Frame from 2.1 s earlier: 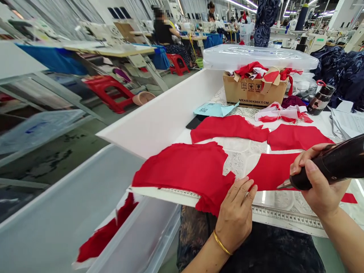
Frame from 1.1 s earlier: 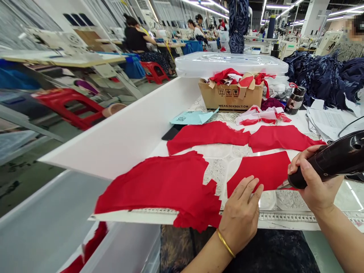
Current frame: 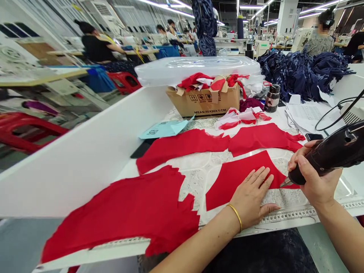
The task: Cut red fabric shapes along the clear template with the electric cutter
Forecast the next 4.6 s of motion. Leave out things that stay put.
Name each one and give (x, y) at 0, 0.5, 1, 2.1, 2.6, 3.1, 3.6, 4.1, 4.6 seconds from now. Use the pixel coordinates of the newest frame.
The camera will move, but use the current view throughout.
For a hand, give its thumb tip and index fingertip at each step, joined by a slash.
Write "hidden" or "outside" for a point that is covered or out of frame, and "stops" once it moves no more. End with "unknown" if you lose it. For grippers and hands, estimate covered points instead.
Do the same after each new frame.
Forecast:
black electric cutter: (328, 154) (336, 155) (348, 156) outside hidden hidden hidden hidden (320, 126)
red fabric panel with a pointed tip: (242, 176) (242, 176) (242, 176) (242, 176) (240, 183) (177, 174) (140, 202) (138, 203) hidden
left hand: (281, 209)/(273, 177) (284, 213)/(277, 179) (287, 216)/(283, 183) (225, 189)/(215, 193) (201, 184)/(197, 187) (131, 166)/(132, 164) (96, 226)/(100, 221) (124, 203)/(129, 199) (232, 160)/(233, 162)
right hand: (295, 154)/(305, 146) (300, 156)/(309, 148) (312, 157)/(320, 149) (329, 153)/(335, 148) unknown

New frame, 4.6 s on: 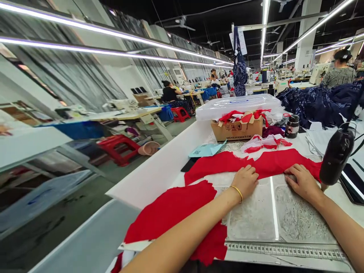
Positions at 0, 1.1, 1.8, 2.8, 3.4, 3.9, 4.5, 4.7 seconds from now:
red fabric panel with a narrow strap: (276, 163) (270, 212) (270, 210) (268, 212) (259, 210) stops
left hand: (256, 181)/(257, 182) (233, 182)/(226, 192) (247, 224)/(255, 209) (242, 212)/(248, 203) (249, 172)/(248, 166) (247, 172)/(245, 168) (246, 175)/(242, 169) (241, 173)/(238, 168)
right hand: (287, 175)/(283, 174) (288, 191)/(290, 192) (292, 182)/(291, 182) (301, 173)/(296, 170) (277, 175)/(276, 174) (253, 170)/(248, 169) (248, 169)/(248, 172) (247, 166)/(250, 171)

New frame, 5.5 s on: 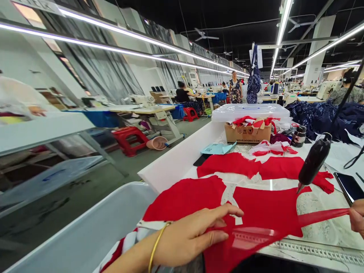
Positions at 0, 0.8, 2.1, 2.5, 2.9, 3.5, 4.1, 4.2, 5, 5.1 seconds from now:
black electric cutter: (315, 161) (315, 161) (339, 143) (338, 142) (346, 142) (345, 144) (343, 144) (342, 144) (351, 146) (352, 146)
sheer red fabric piece: (264, 234) (269, 212) (266, 201) stops
left hand: (229, 228)/(238, 215) (251, 199)/(241, 202) (314, 223)/(306, 195) (313, 221)/(308, 196) (318, 219)/(311, 195) (319, 220)/(311, 196) (319, 221)/(311, 195) (319, 221)/(311, 195) (319, 218)/(310, 194) (319, 218)/(310, 194)
right hand: (344, 211)/(346, 217) (313, 191)/(312, 191) (314, 156)/(325, 155) (314, 156)/(328, 157) (316, 157)/(328, 158) (317, 156)/(329, 157) (316, 158)/(327, 159) (314, 158)/(327, 159) (320, 158)/(332, 159) (321, 157)/(333, 159)

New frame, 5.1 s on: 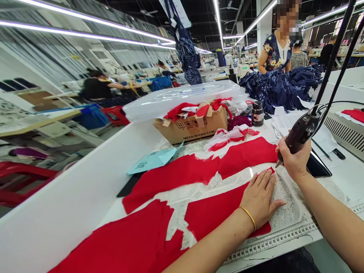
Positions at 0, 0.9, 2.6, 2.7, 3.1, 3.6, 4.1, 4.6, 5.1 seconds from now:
black electric cutter: (301, 133) (295, 137) hidden hidden (284, 179) (229, 216) (204, 219) (206, 222) (224, 218)
left hand: (286, 200)/(276, 176) (263, 172)/(262, 172) (269, 249)/(260, 206) (269, 250)/(259, 206) (200, 254)/(224, 225) (199, 257)/(218, 231) (199, 256)/(217, 229) (195, 261)/(215, 240) (195, 262)/(214, 245)

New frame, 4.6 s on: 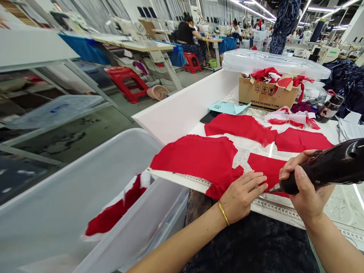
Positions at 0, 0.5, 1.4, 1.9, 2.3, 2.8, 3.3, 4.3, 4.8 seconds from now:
black electric cutter: (327, 166) (338, 172) outside outside outside (322, 137) (309, 130) (290, 119) (286, 122)
left hand: (251, 190)/(270, 187) (251, 191)/(268, 189) (251, 190)/(266, 190) (251, 189)/(267, 188) (247, 187)/(267, 186) (248, 193)/(266, 189) (251, 194)/(265, 187) (264, 192)/(263, 177) (265, 193)/(264, 177)
right hand: (291, 165)/(303, 155) (304, 166)/(317, 159) (338, 171)/(348, 167) (363, 178)/outside (357, 171)/(363, 165) (295, 136)/(300, 138) (285, 129)/(294, 126) (267, 118)/(276, 118) (261, 122)/(270, 123)

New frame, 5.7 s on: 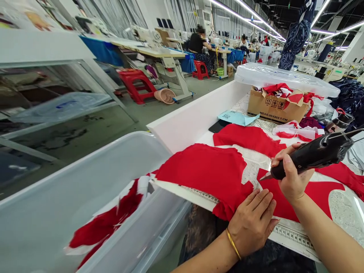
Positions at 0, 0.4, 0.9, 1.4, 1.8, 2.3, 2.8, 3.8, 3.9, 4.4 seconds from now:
black electric cutter: (312, 155) (319, 163) (333, 178) (324, 151) (324, 145) (325, 147) (337, 150) outside outside outside
left hand: (277, 218)/(277, 203) (277, 230)/(278, 215) (275, 233)/(279, 221) (276, 205)/(282, 197) (282, 202)/(285, 192) (282, 202)/(281, 190) (288, 206)/(285, 194) (307, 220)/(304, 205) (307, 221)/(304, 205) (330, 242)/(319, 208)
right hand: (284, 154)/(290, 149) (289, 161)/(295, 159) (299, 175)/(304, 170) (304, 147)/(309, 145) (301, 143)/(308, 140) (299, 145)/(310, 141) (310, 147)/(315, 145) (337, 154)/(343, 152) (333, 154)/(337, 155) (352, 155)/(359, 154)

